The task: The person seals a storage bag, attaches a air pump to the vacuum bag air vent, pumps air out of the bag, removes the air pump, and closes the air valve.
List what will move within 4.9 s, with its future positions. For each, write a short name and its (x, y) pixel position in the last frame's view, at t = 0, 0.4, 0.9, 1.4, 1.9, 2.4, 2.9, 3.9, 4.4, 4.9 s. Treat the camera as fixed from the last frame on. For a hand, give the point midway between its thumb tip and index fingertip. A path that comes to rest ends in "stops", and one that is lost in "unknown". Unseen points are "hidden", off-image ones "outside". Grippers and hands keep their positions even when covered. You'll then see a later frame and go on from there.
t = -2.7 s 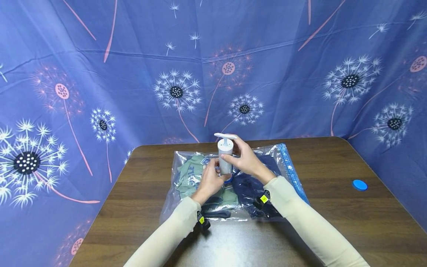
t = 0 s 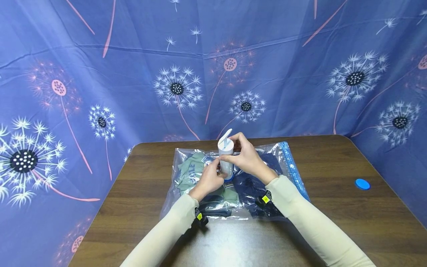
left hand: (230, 169) (233, 167) (232, 167) (231, 169) (218, 185) (218, 191) stops

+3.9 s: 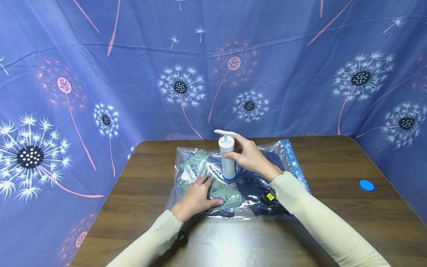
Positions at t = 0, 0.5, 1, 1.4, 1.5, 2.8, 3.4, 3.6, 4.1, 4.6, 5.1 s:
left hand: (221, 191) (221, 191) (222, 188) (234, 161) stops
right hand: (228, 146) (229, 145) (228, 145) (229, 145) (229, 145) (228, 117) (230, 113) (230, 123) (232, 138) (227, 140) (228, 140)

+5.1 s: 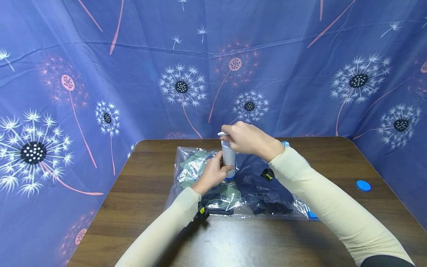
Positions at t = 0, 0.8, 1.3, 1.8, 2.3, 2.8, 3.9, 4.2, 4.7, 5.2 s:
right hand: (229, 139) (224, 105) (228, 132) (225, 140) (224, 140) (223, 140) (223, 108) (226, 131) (226, 139) (226, 135)

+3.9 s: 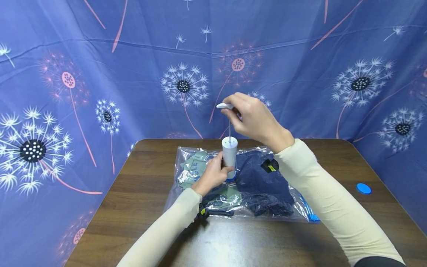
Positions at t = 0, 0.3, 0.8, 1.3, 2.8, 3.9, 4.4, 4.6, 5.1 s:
right hand: (227, 109) (229, 131) (228, 139) (228, 136) (228, 109) (232, 136) stops

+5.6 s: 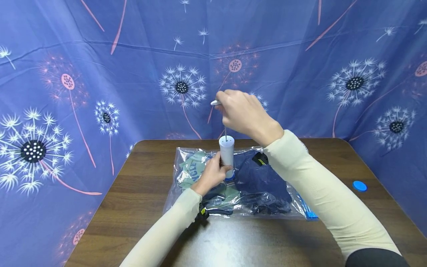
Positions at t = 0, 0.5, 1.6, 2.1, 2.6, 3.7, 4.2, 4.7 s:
right hand: (224, 107) (225, 125) (220, 139) (223, 134) (224, 106) (224, 139) stops

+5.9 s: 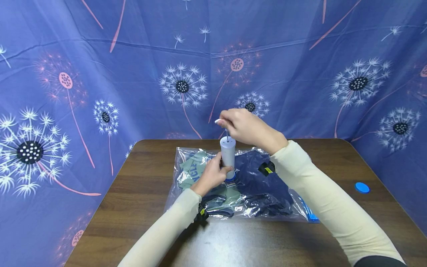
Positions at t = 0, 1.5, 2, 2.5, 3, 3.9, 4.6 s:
right hand: (225, 125) (224, 141) (226, 139) (223, 102) (226, 130) (228, 141) (227, 140)

